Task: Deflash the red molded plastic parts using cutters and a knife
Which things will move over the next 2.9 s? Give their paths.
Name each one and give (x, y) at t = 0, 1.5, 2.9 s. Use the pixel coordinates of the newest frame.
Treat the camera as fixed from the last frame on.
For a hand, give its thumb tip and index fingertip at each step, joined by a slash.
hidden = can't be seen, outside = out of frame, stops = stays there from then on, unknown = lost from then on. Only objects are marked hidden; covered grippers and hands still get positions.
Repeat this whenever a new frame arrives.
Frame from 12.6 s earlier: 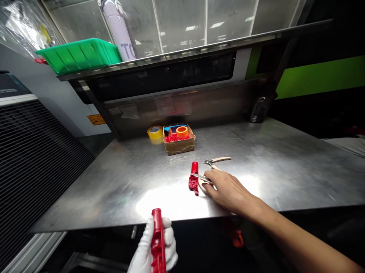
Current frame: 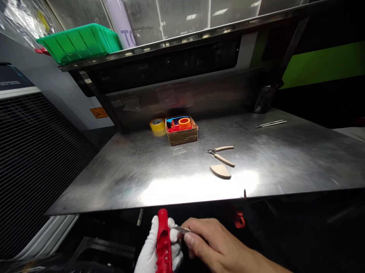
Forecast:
slim metal knife: (184, 231) (230, 218) (222, 168)
right hand: (186, 240)/(185, 251) (190, 234)/(189, 236) (219, 170)/(221, 167)

